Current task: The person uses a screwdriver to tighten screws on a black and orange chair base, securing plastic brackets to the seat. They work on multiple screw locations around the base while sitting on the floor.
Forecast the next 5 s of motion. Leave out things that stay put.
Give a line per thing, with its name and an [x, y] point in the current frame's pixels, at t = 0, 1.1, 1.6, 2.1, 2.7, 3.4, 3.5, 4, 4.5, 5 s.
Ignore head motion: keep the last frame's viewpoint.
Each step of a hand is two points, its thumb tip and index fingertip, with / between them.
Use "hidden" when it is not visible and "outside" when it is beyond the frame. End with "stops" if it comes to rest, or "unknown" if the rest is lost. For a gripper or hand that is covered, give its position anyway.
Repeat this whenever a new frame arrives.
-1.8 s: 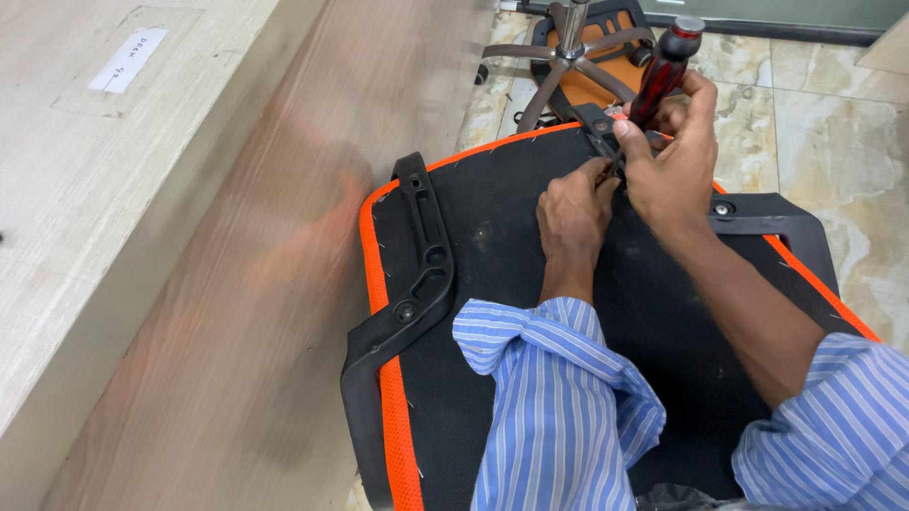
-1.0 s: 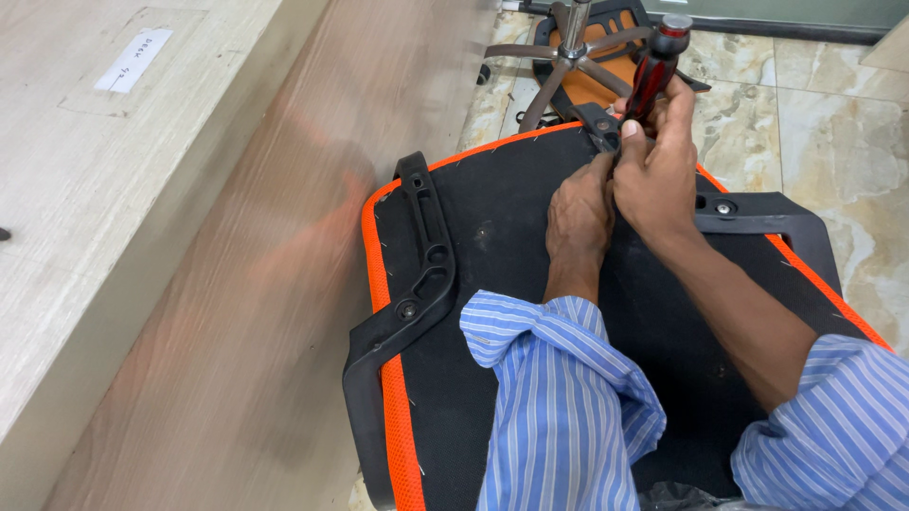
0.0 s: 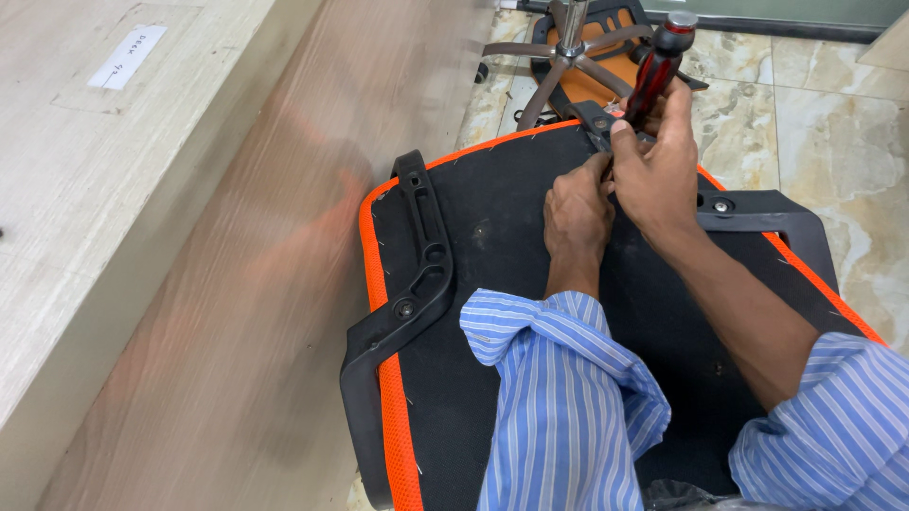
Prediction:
red and black screwdriver: [649, 84] [665, 100] [655, 85] [648, 97] [648, 94] [641, 86] [652, 87] [657, 93] [663, 95] [643, 84]
left hand: [608, 184]/[611, 158] [619, 179]/[604, 174] [612, 176]/[618, 154] [618, 182]/[603, 174] [612, 188]/[601, 171] [617, 180]/[610, 164] [616, 181]/[608, 167] [616, 172]/[617, 156] [621, 183]/[605, 180] [618, 180]/[605, 172]
right hand: [620, 127]/[648, 75] [606, 115]/[652, 75] [626, 120]/[654, 73] [601, 129]/[644, 89] [607, 124]/[644, 88] [610, 123]/[641, 78] [607, 120]/[641, 84] [617, 120]/[646, 90] stops

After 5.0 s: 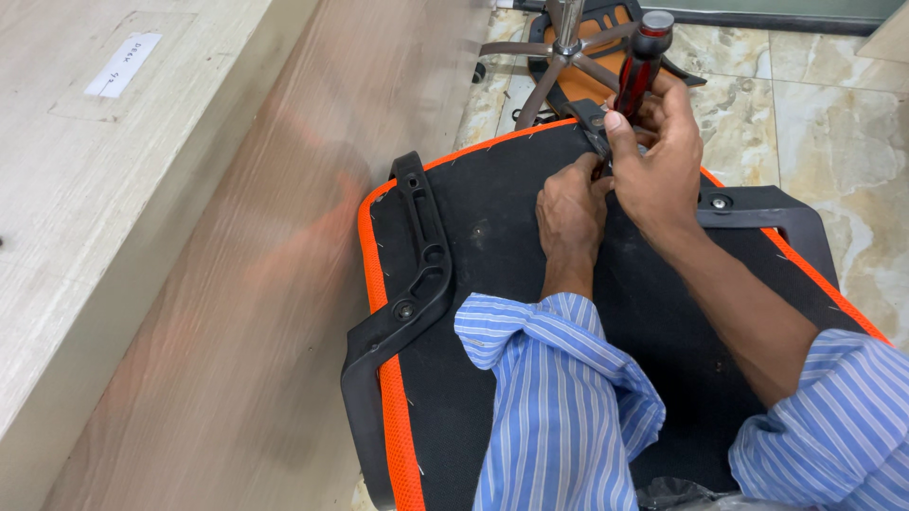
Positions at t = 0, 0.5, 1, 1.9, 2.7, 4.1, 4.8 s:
red and black screwdriver: [635, 82] [622, 89] [646, 101] [644, 107] [662, 106] [668, 105] [657, 107]
right hand: [608, 119]/[632, 79] [593, 127]/[622, 91] [594, 126]/[620, 102] [590, 130]/[623, 105] [618, 126]/[647, 103] [623, 120]/[663, 88] [611, 121]/[659, 77]

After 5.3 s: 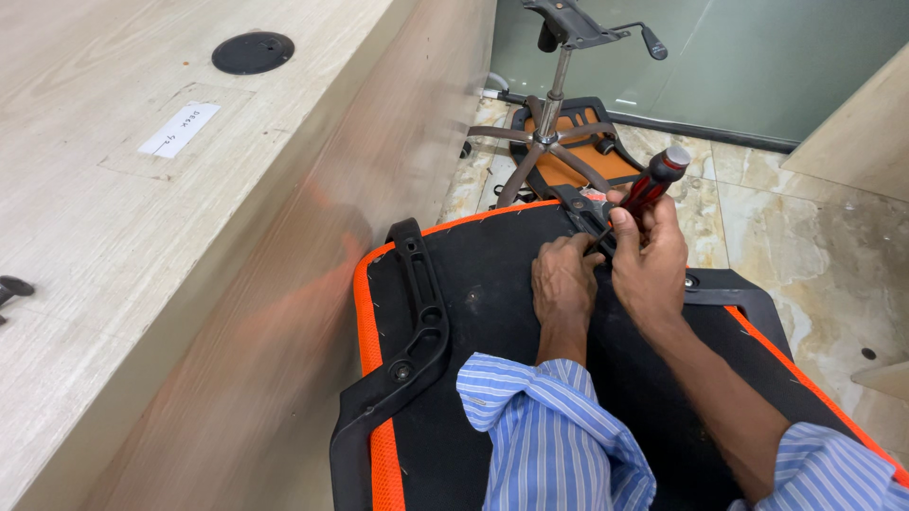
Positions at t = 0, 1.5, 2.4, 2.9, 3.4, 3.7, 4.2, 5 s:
left hand: [603, 252]/[593, 240] [605, 257]/[589, 259] [608, 252]/[591, 255] [602, 244]/[600, 240] [610, 249]/[592, 248] [604, 245]/[602, 238] [606, 254]/[588, 247] [608, 254]/[590, 246]
right hand: [617, 211]/[624, 195] [611, 215]/[635, 187] [607, 215]/[643, 192] [606, 220]/[623, 188] [618, 217]/[643, 183] [608, 214]/[626, 189] [608, 217]/[627, 189] [593, 221]/[621, 196]

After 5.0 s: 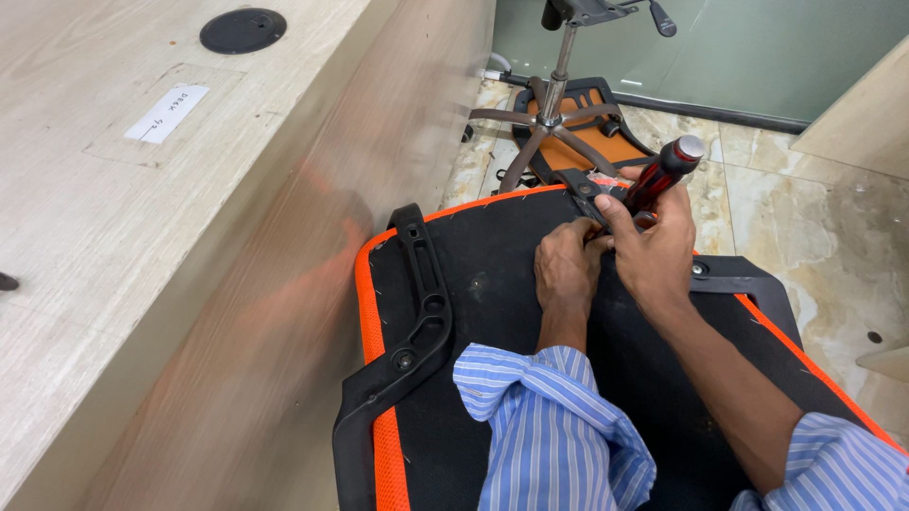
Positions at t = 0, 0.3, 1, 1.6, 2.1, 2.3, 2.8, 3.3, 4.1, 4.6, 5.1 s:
red and black screwdriver: [649, 186] [655, 174] [650, 167] [668, 184] [664, 181] [643, 170] [669, 178] [659, 179] [666, 178] [661, 170] [664, 178]
left hand: [614, 238]/[595, 230] [607, 234]/[604, 227] [607, 237]/[602, 228] [610, 237]/[604, 229] [606, 232]/[607, 220] [602, 228]/[608, 214] [608, 233]/[608, 222] [595, 241]/[604, 231] [603, 239]/[602, 228] [608, 239]/[606, 223] [609, 240]/[600, 234]
right hand: [601, 203]/[629, 178] [622, 197]/[644, 166] [626, 193]/[649, 159] [625, 188]/[654, 177] [621, 191]/[647, 170] [614, 199]/[650, 174] [625, 196]/[665, 172] [621, 195]/[670, 158] [623, 188]/[673, 157] [631, 193]/[674, 153] [618, 194]/[675, 158]

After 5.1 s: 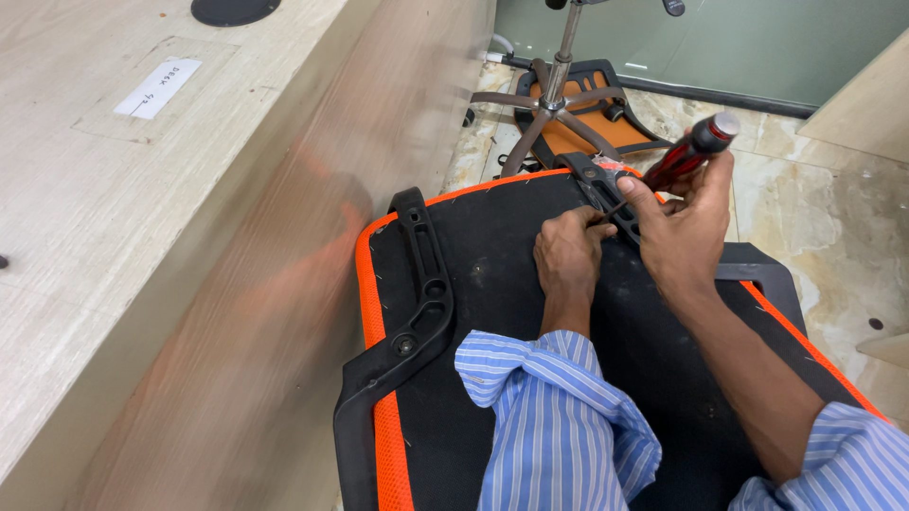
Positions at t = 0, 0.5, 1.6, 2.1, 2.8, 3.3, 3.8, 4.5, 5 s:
red and black screwdriver: [673, 163] [676, 160] [659, 167] [670, 173] [664, 169] [658, 162] [653, 172] [657, 170] [644, 159]
right hand: [624, 180]/[685, 142] [630, 180]/[677, 142] [613, 184]/[663, 154] [624, 179]/[657, 146] [620, 181]/[644, 154] [629, 183]/[656, 146] [611, 187]/[668, 149] [613, 188]/[659, 149] [619, 185]/[651, 142]

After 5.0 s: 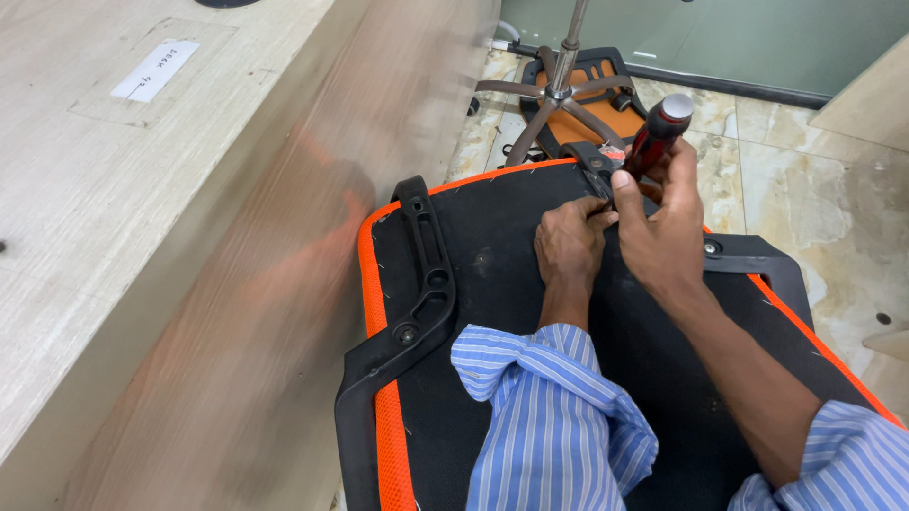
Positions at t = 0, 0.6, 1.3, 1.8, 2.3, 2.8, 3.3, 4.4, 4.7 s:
red and black screwdriver: [646, 149] [656, 142] [662, 147] [635, 135] [644, 124] [638, 136] [646, 121] [627, 130] [627, 137]
right hand: [620, 176]/[653, 132] [637, 172]/[668, 127] [623, 161]/[659, 140] [599, 161]/[626, 138] [620, 151]/[645, 119] [599, 159]/[629, 138] [626, 153]/[651, 116] [602, 164]/[621, 132] [598, 168]/[628, 135]

